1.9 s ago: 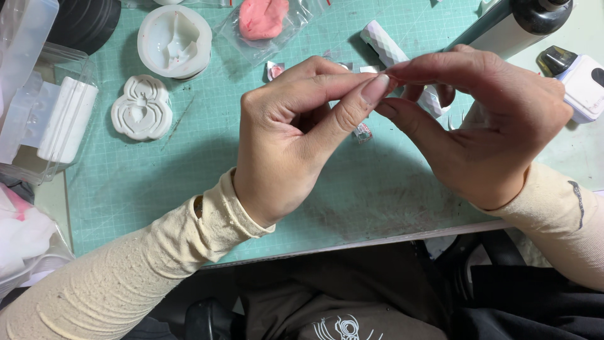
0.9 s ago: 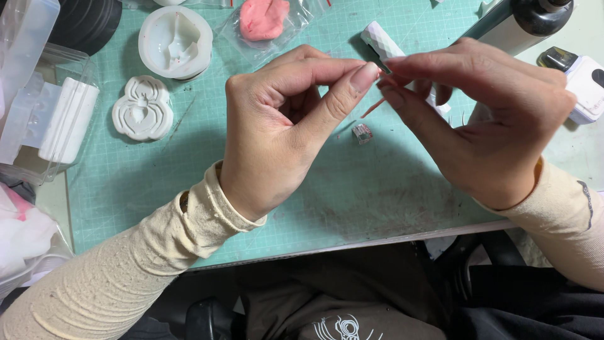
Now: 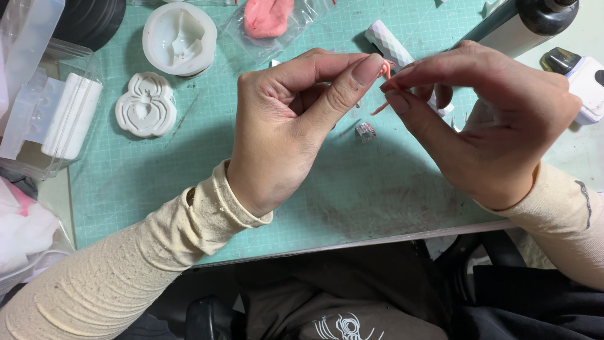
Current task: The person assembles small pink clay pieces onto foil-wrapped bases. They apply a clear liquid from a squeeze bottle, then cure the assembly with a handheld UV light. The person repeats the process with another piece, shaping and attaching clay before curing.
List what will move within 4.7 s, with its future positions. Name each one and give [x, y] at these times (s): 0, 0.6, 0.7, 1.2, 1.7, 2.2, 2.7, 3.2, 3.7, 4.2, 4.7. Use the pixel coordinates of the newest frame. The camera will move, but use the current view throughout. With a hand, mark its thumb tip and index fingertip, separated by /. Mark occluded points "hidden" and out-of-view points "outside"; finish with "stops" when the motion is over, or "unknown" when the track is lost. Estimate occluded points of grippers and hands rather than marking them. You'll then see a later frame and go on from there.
small pink clay coil: [385, 69] [390, 75] [391, 74] [394, 74] [394, 81] [385, 93] [382, 138] [384, 140] [385, 106] [391, 96] [391, 97]
thin pink clay strip: [382, 107] [376, 113] [375, 114] [383, 112] [387, 107] hidden hidden hidden hidden [382, 123] [390, 119]
left hand: [366, 81]/[375, 80] [372, 85]/[385, 81] [371, 85]/[384, 88] [382, 94]/[388, 86] [383, 94]/[391, 80] [380, 108]/[378, 95] [373, 137]/[371, 129] [375, 145]/[377, 139] [379, 118]/[381, 116] [376, 103]/[386, 99] [377, 105]/[385, 102]
right hand: [397, 99]/[409, 72] [391, 101]/[404, 76] [393, 102]/[409, 78] [403, 103]/[434, 68] [404, 100]/[422, 64] [382, 100]/[392, 74] [395, 140]/[383, 103] [404, 151]/[388, 113] [389, 149]/[393, 104] [399, 119]/[402, 105] [404, 109]/[417, 98]

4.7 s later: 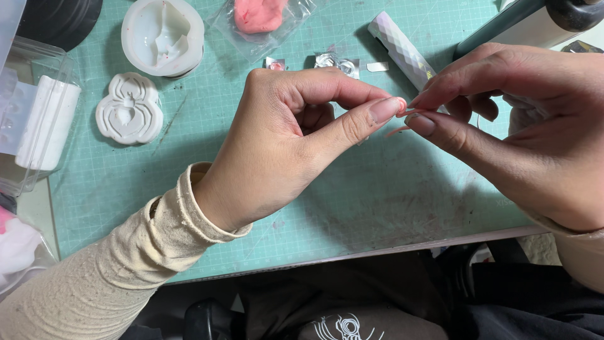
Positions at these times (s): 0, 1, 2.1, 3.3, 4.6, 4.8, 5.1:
small pink clay coil: [400, 105] [392, 101] [388, 114] [382, 122] [418, 105] [417, 106] [397, 124]
thin pink clay strip: [399, 128] [385, 129] hidden [377, 83] [387, 111] [383, 112] [379, 88]
left hand: [386, 115]/[393, 111] [386, 120]/[389, 112] [378, 127]/[376, 118] [381, 138]/[382, 122] [370, 116]/[393, 98] [364, 136]/[379, 108] [351, 141]/[363, 117]
right hand: [414, 117]/[429, 104] [412, 112]/[419, 83] [407, 101]/[415, 90] [400, 120]/[396, 105] [420, 118]/[420, 67] [420, 121]/[419, 87] [409, 126]/[407, 118]

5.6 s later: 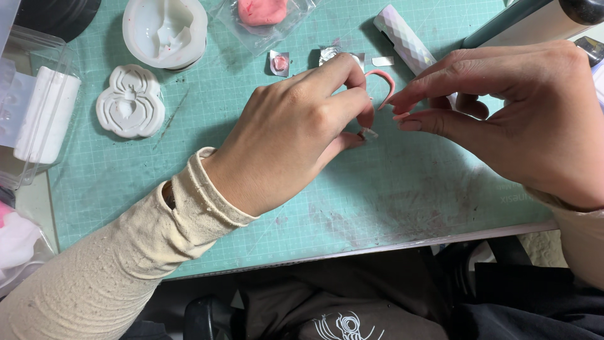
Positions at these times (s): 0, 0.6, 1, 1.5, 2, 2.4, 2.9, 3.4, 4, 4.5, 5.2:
small pink clay coil: [400, 116] [455, 104] [452, 109] [433, 112] [417, 120] [413, 131] [416, 132] hidden hidden hidden hidden
small crinkled foil base: [368, 134] [427, 150] [442, 183] [413, 117] [404, 115] [411, 121] [418, 122] [435, 133] [452, 243] [466, 252] [466, 276]
left hand: [358, 140]/[354, 121] [329, 140]/[315, 159] [361, 151]/[340, 175] [399, 134]/[392, 123] [392, 131]/[386, 123] [398, 137]/[393, 124] [400, 141]/[389, 130] [389, 146]/[402, 131] [369, 200]/[400, 190] [373, 207]/[403, 198] [381, 230]/[391, 217]
right hand: [406, 117]/[404, 100] [452, 114]/[471, 93] [449, 125]/[476, 104] [438, 121]/[452, 107] [419, 138]/[444, 111] [415, 144]/[434, 100] [413, 138]/[428, 87] [423, 151]/[453, 118] [482, 243]/[483, 233] [490, 250]/[494, 243] [477, 259]/[499, 266]

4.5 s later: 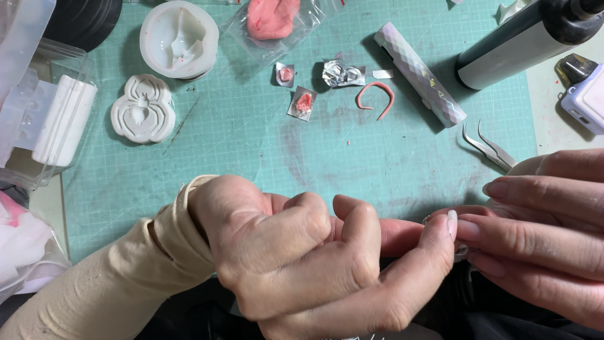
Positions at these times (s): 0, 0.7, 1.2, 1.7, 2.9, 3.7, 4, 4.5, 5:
small crinkled foil base: [459, 251] [459, 274] [388, 138] [370, 139] stops
foil square with pale pink clay rose: [285, 75] [285, 75] [285, 75] [285, 77] [293, 85] [316, 112] [313, 106] [313, 129] [319, 148]
foil square with red-pink clay piece: [302, 104] [302, 104] [302, 104] [302, 104] [302, 104] [314, 133] [301, 138] stops
left hand: [369, 205]/[397, 198] [378, 227]/[387, 216] [294, 94]/[297, 58] [281, 89]/[273, 70] [297, 91]/[287, 71] [316, 112]/[312, 100] [313, 103]/[314, 92] [314, 126]/[320, 108] [319, 138]/[323, 116]
right hand: [484, 253]/[488, 246] [472, 262]/[492, 268] [411, 152]/[409, 141] [388, 146]/[375, 136] [389, 151]/[373, 139] stops

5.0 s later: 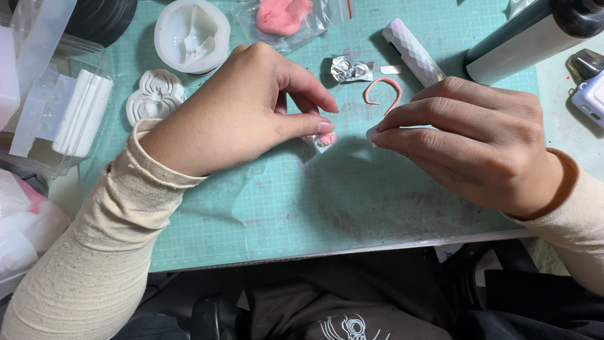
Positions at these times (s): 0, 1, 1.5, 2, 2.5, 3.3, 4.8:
small crinkled foil base: [374, 135] [373, 136] [370, 137] [367, 136] [364, 133] [390, 121] [340, 139]
foil square with pale pink clay rose: [325, 140] [315, 95] [300, 102] [300, 102] hidden hidden hidden
foil square with red-pink clay piece: [307, 130] [307, 130] [312, 126] [319, 106] [314, 97] stops
left hand: [325, 131]/[330, 109] [314, 90]/[322, 66] [313, 140]/[319, 100] [324, 121]/[319, 98] [331, 94]/[328, 62] [378, 130]/[375, 119] [339, 133]/[324, 136]
right hand: [394, 146]/[380, 129] [395, 145]/[378, 129] [391, 145]/[378, 132] [386, 146]/[375, 132] [382, 140]/[376, 130] [384, 131]/[407, 105] [378, 145]/[375, 129]

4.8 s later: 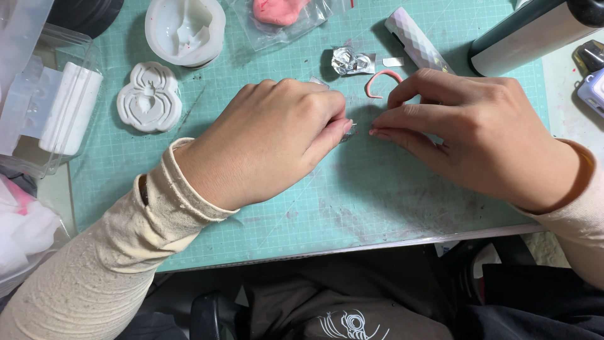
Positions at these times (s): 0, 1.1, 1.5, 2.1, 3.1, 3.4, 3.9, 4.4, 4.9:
small crinkled foil base: [347, 131] [350, 141] [346, 143] [366, 165] stops
black squeeze bottle with white label: [535, 35] [535, 35] [535, 35] [524, 68] [450, 102] [449, 104] [452, 104] [454, 103] [452, 109]
left hand: [347, 125]/[330, 128] [345, 146]/[328, 124] [343, 155]/[333, 134] [360, 174]/[355, 157] [356, 174]/[353, 157] stops
right hand: [384, 137]/[382, 121] [422, 112]/[417, 94] unknown

